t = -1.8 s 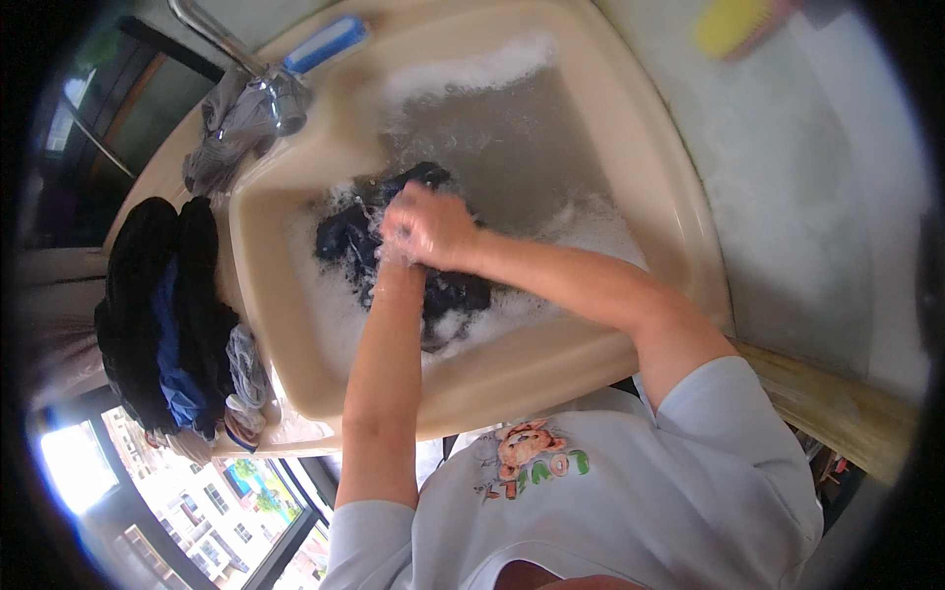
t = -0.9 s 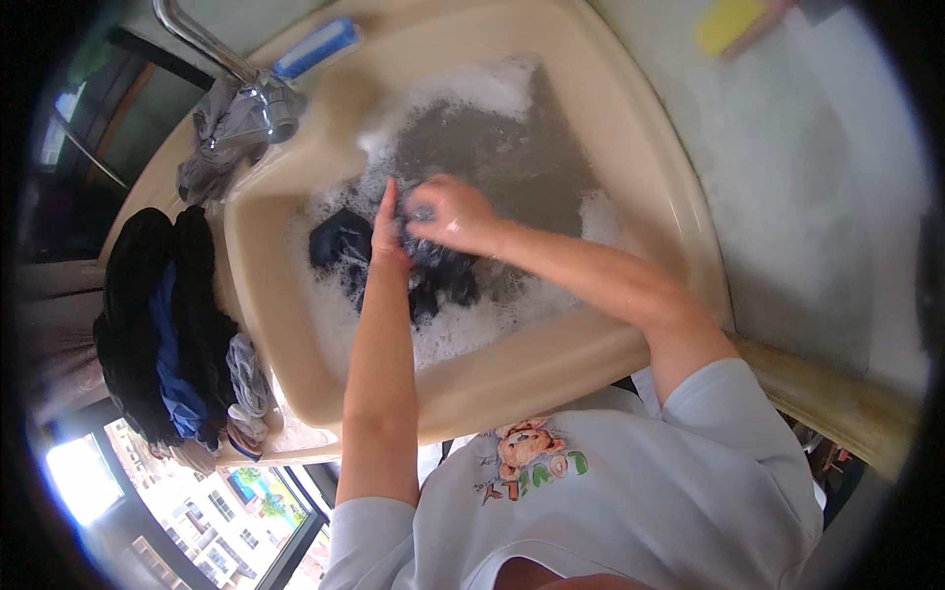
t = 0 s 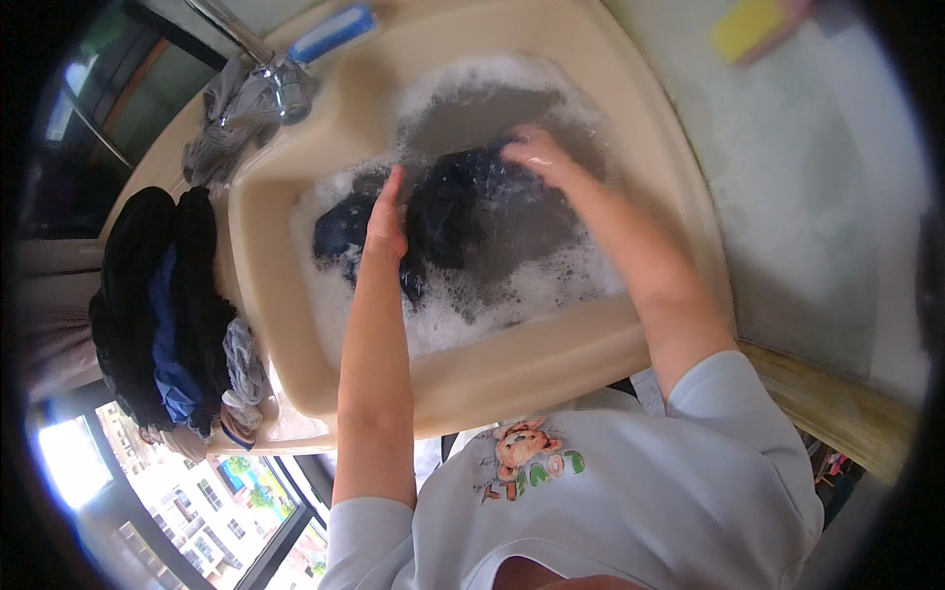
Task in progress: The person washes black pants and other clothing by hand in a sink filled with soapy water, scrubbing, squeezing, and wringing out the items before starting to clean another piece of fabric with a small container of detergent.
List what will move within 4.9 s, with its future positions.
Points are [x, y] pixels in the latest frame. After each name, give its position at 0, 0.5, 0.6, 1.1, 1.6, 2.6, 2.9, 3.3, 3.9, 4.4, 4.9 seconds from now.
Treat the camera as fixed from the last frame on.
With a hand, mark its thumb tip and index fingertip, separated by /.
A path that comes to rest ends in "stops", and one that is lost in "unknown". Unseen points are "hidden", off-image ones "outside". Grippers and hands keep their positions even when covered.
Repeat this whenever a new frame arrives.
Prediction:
black pants: [443, 214] [440, 191] [427, 181] [426, 199] [408, 203] [433, 196] [434, 213] [447, 181] [451, 173] [449, 192] [443, 187]
left hand: [399, 173]/[408, 174] [388, 136]/[402, 125] [383, 146]/[373, 120] [332, 225]/[337, 220] [379, 201]/[403, 194] [391, 182]/[419, 175] [343, 197]/[342, 192] [420, 261]/[403, 207] [388, 255]/[386, 247] [385, 251]/[372, 232] [387, 242]/[373, 242]
right hand: [495, 162]/[495, 149] [485, 117]/[500, 104] [494, 137]/[519, 114] [512, 158]/[516, 145] [373, 239]/[399, 219] [406, 216]/[415, 181] [501, 140]/[518, 117] [502, 205]/[490, 169] [550, 178]/[539, 175] [559, 186]/[556, 175] [537, 190]/[538, 181]

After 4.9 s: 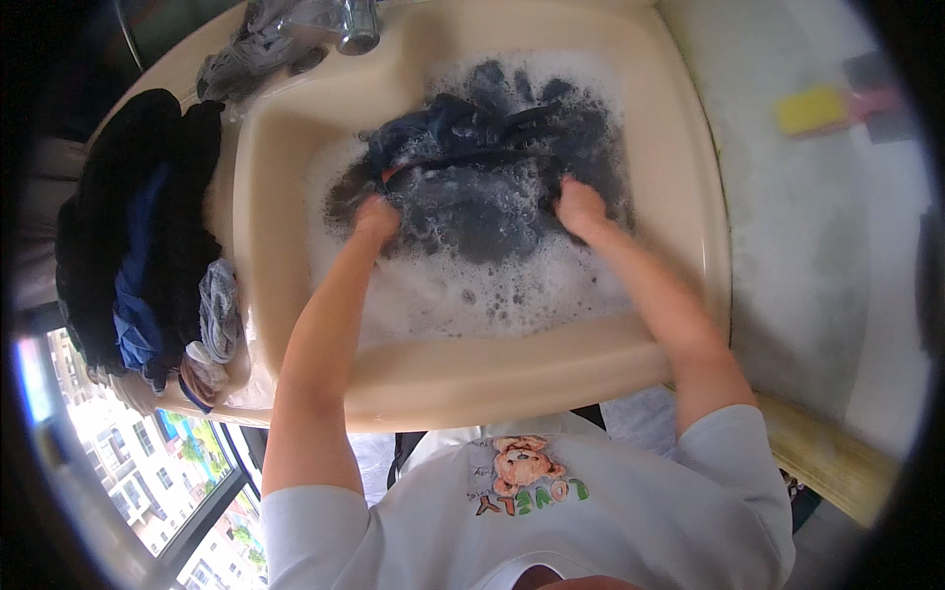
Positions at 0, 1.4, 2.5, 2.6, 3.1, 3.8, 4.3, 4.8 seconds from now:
black pants: [472, 170] outside [496, 186] [498, 211] [389, 142] [438, 174] [461, 203] [452, 228]

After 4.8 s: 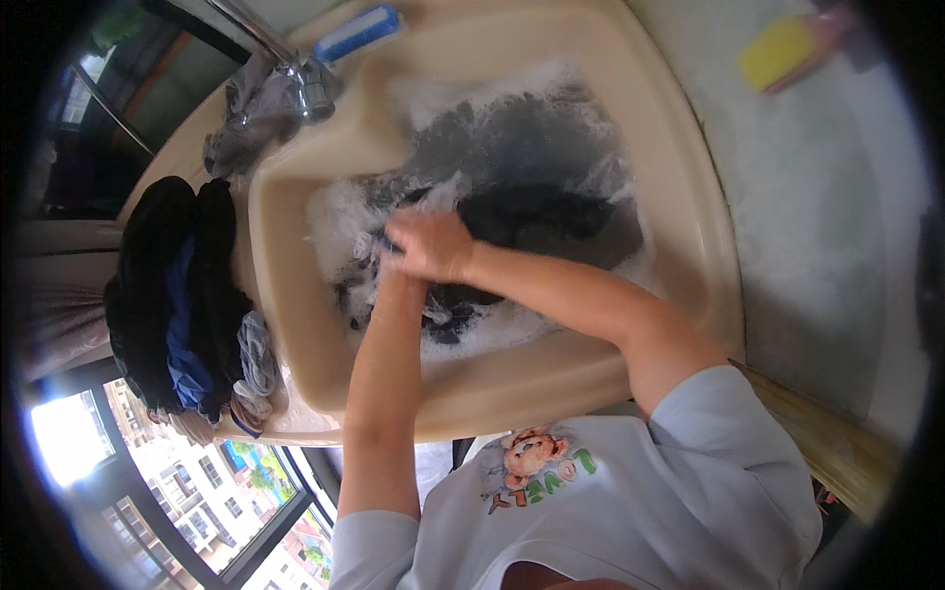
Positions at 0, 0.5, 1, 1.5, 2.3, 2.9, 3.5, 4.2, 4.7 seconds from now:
black pants: [480, 236] [489, 220] [495, 206] [512, 232] [486, 238] [496, 232] [468, 227] [506, 218] [502, 212]
left hand: [402, 200]/[422, 194] [433, 160]/[451, 163] [428, 168]/[440, 167] [461, 166]/[464, 172] [423, 165]/[453, 167] [456, 164]/[468, 168] [429, 163]/[457, 161] [442, 220]/[419, 206] [457, 207]/[450, 177]
right hand: [380, 255]/[404, 240] [493, 144]/[516, 148] [560, 147]/[564, 142] [500, 147]/[513, 157] [421, 242]/[433, 225] [469, 145]/[487, 152] [417, 259]/[434, 233] [537, 193]/[527, 155] [463, 162]/[475, 148]

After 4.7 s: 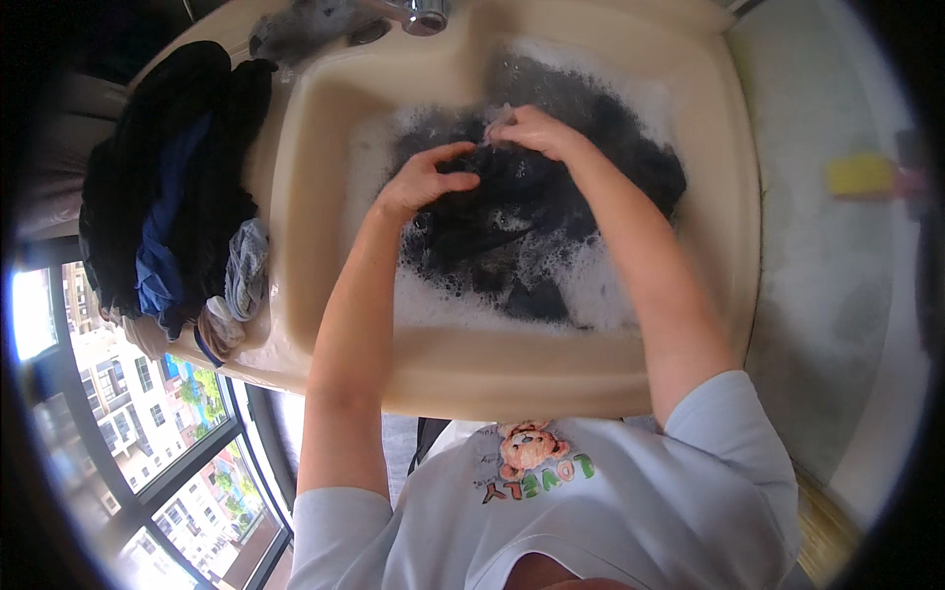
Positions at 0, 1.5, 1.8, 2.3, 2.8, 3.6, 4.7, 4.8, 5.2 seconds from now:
black pants: [517, 199] [507, 156] [479, 52] [518, 178] [524, 189] [524, 192] [530, 180] [525, 190] [526, 149]
left hand: [475, 184]/[470, 149] [402, 109]/[383, 99] unknown
right hand: [486, 137]/[498, 125] [626, 84]/[637, 53] unknown

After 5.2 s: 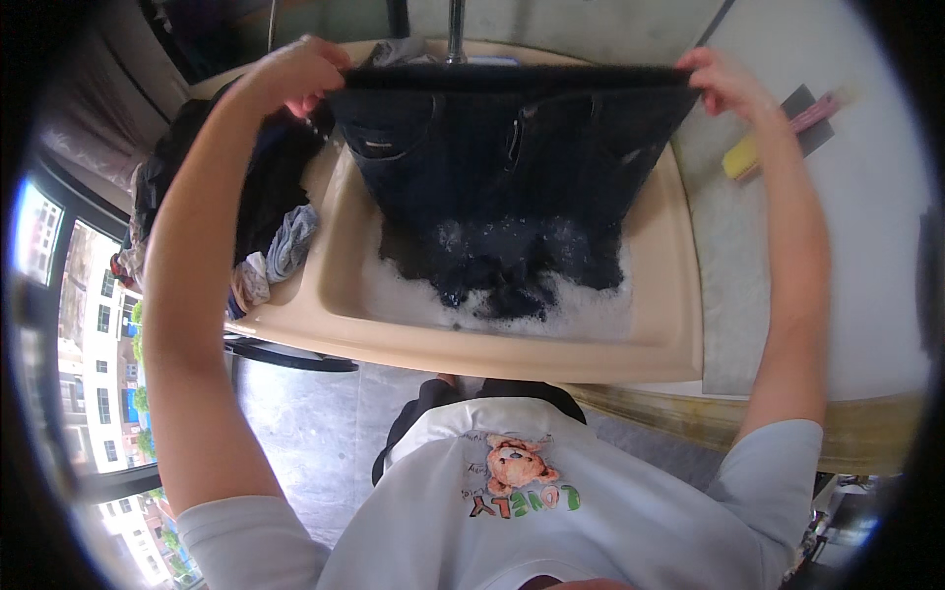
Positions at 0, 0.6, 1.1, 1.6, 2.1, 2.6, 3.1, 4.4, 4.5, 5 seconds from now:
black pants: [509, 170] [502, 238] [500, 221] [510, 218] [503, 241] [572, 94] [555, 135] [558, 100] [548, 114] [516, 133]
left hand: [324, 87]/[343, 70] [383, 238]/[407, 242] [501, 223]/[505, 235] [468, 193]/[470, 191] [504, 239]/[500, 239] [410, 218]/[416, 212] [415, 213]/[420, 207] [511, 228]/[511, 208] [464, 202]/[464, 186] [584, 49]/[557, 45]
right hand: [694, 80]/[681, 67] [628, 191]/[609, 196] [500, 264]/[491, 248] [521, 182]/[511, 165] [502, 258]/[510, 232] unknown

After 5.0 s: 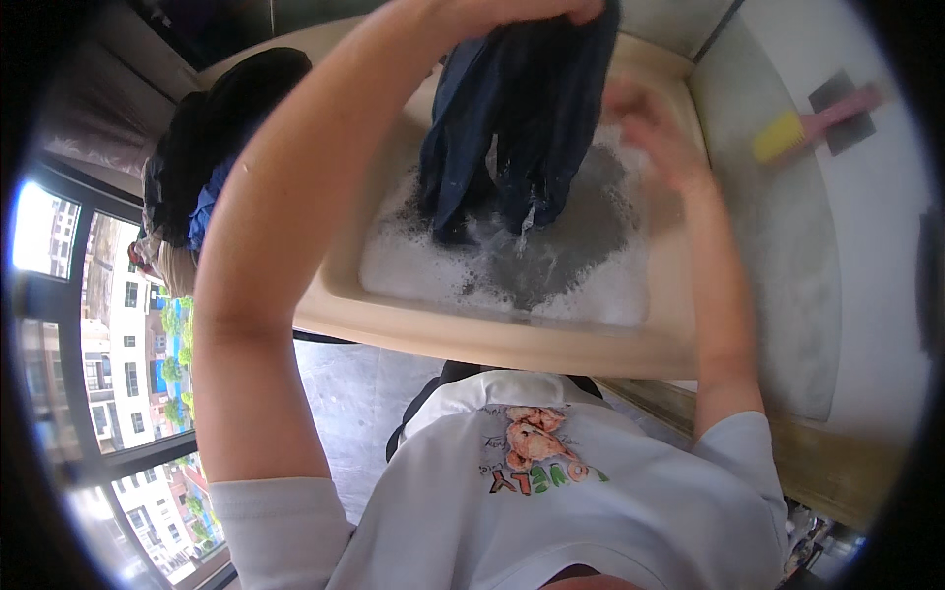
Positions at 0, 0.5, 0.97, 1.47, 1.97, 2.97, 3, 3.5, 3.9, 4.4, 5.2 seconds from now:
black pants: [517, 103] [513, 102] [586, 134] [564, 142] [565, 197] [570, 245] [566, 242] [548, 186] [562, 249] [574, 251] [553, 223]
left hand: [587, 10]/[560, 7] outside [534, 70]/[528, 47] [497, 76]/[578, 82] [562, 168]/[605, 174] [583, 187]/[574, 193] [577, 182]/[574, 192] [520, 159]/[572, 176] [584, 204]/[585, 195] [592, 198]/[567, 185] [552, 173]/[579, 183]
right hand: [629, 126]/[633, 101] [533, 27]/outside [635, 70]/[632, 27] [615, 72]/[607, 31] [562, 81]/[553, 86] [550, 155]/[564, 139] [550, 148]/[561, 132] [597, 82]/[570, 53] [528, 128]/[530, 128] [549, 132]/[560, 130] [567, 94]/[554, 87]

